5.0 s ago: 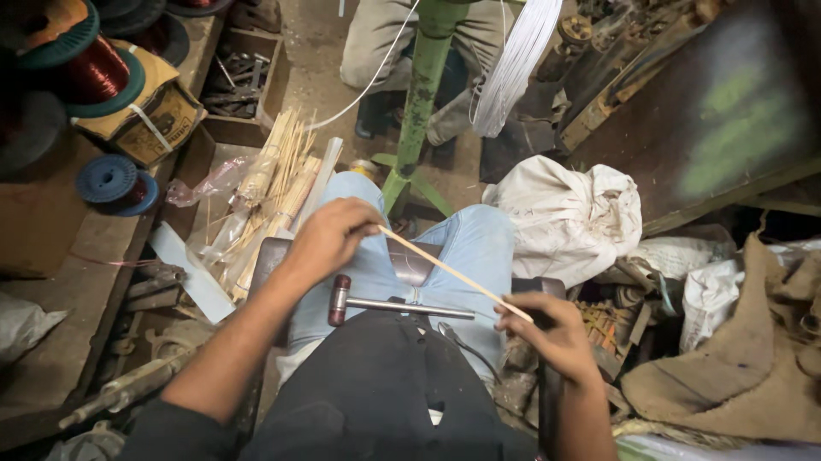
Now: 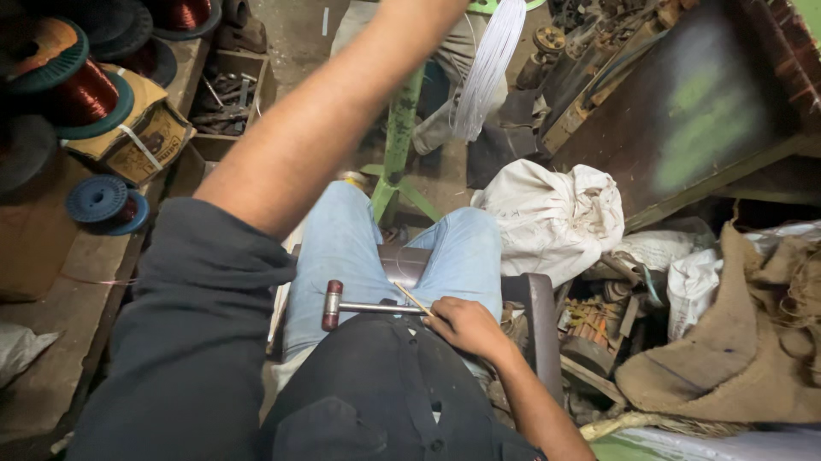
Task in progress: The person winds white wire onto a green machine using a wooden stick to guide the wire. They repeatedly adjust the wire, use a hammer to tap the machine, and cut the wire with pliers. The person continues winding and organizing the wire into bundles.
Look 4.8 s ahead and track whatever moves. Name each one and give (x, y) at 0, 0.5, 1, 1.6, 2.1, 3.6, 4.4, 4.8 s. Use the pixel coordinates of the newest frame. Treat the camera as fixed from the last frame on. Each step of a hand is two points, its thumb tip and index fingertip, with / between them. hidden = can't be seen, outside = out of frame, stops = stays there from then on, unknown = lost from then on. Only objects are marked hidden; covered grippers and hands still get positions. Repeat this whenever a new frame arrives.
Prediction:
thin wooden stick: (427, 311) (416, 314) (419, 319) (529, 297) (501, 242) (538, 346) (542, 318) (563, 296)
right hand: (427, 321)/(438, 318) (411, 324)/(423, 319) (418, 329)/(426, 325) (507, 288)/(520, 283) (493, 245)/(504, 241) (520, 341)/(521, 343) (528, 315)/(525, 313) (555, 293)/(554, 292)

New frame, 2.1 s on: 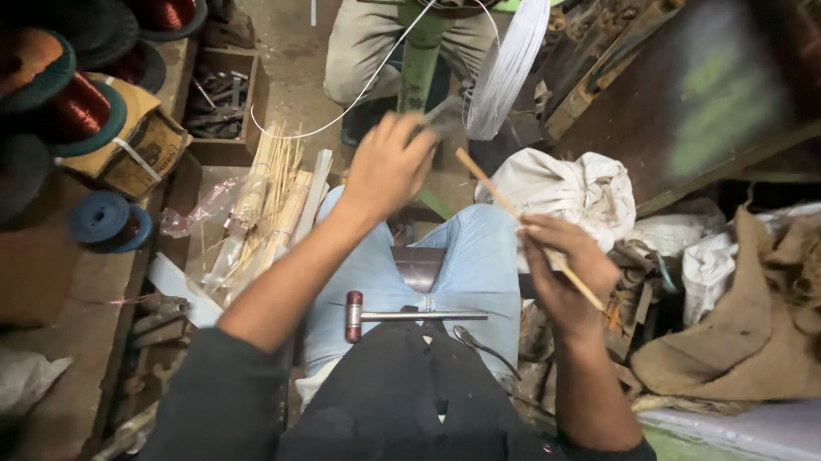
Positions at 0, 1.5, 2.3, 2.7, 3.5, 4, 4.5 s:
thin wooden stick: (531, 230) (560, 332) (560, 301) (578, 276) (573, 255) (600, 239) (602, 197)
left hand: (428, 153)/(432, 133) (467, 297)/(465, 292) (514, 291)/(519, 267) (528, 192)/(534, 168) unknown
right hand: (522, 234)/(535, 229) (541, 328)/(542, 330) (545, 299)/(542, 297) (569, 274)/(568, 273) (587, 253)/(582, 254) (586, 232)/(600, 230) (575, 171)/(585, 173)

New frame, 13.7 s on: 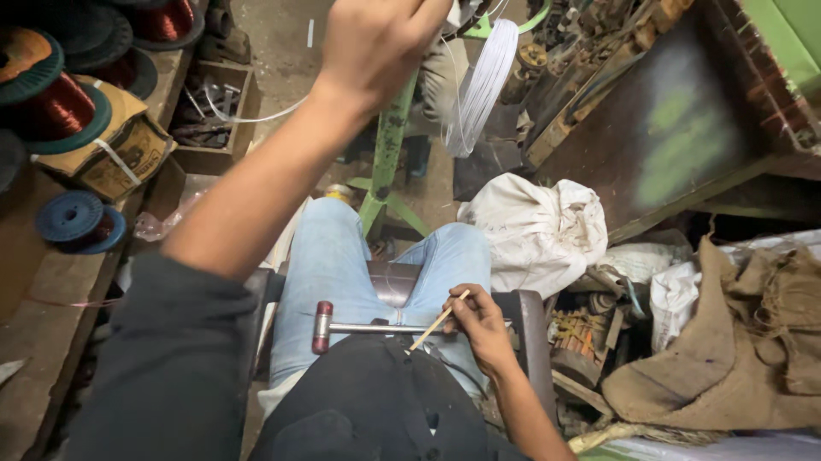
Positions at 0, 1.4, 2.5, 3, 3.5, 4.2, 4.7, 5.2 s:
thin wooden stick: (439, 320) (435, 24) hidden hidden hidden hidden hidden hidden
red-headed mallet with metal handle: (375, 329) (375, 329) (375, 329) (342, 360) (503, 212) (570, 206) (504, 106) (530, 217)
left hand: (420, 16)/(433, 7) (412, 73)/(417, 33) (391, 76)/(399, 29) unknown
right hand: (456, 303)/(451, 294) (458, 45)/(460, 49) (419, 50)/(418, 48) (352, 359)/(359, 343) (480, 244)/(476, 243) (506, 178)/(506, 160) (492, 167)/(497, 146) (495, 226)/(491, 214)

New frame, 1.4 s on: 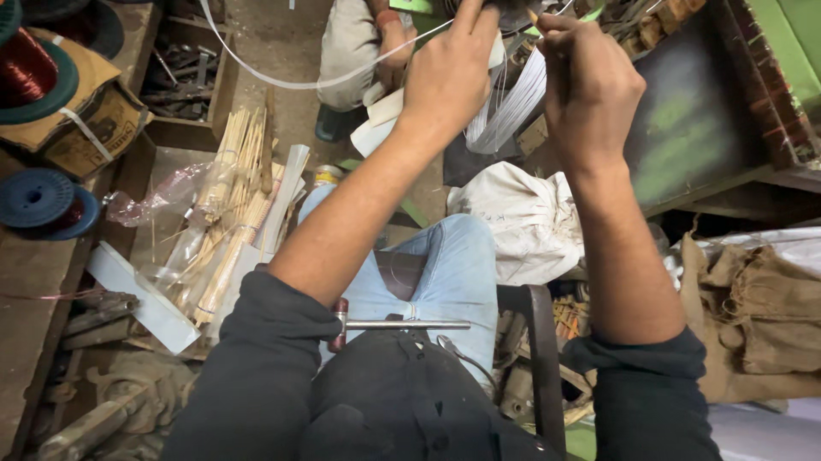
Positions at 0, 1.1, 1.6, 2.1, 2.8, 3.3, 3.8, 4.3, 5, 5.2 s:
red-headed mallet with metal handle: (387, 324) (387, 324) (363, 339) (522, 197) (599, 195) (546, 96) (556, 204) (366, 380) (413, 394) (413, 394)
left hand: (473, 59)/(487, 19) (446, 59)/(465, 12) unknown
right hand: (553, 40)/(556, 45) (500, 40)/(502, 38) (391, 339)/(396, 323) (515, 229)/(507, 228) (555, 169)/(549, 150) (541, 157)/(542, 136) (527, 212)/(522, 200) (396, 383)/(399, 376) (435, 375)/(434, 365) (436, 366)/(435, 354)

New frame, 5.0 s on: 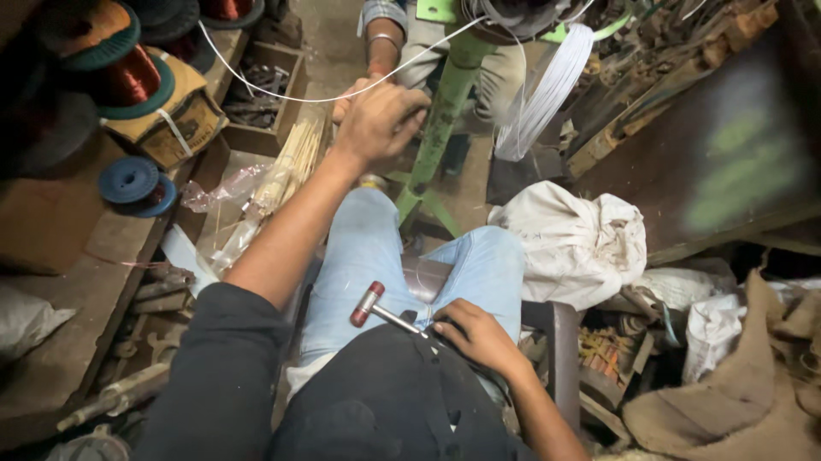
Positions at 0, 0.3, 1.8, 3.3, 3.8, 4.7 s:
left hand: (422, 121)/(427, 103) (437, 128)/(435, 105) (422, 160)/(441, 144) (393, 258)/(393, 246) (407, 256)/(405, 245) (470, 75)/(487, 25)
right hand: (438, 328)/(439, 321) (440, 322)/(441, 312) (453, 336)/(451, 322) (431, 325)/(439, 312) (433, 316)/(440, 303) (475, 116)/(505, 39)

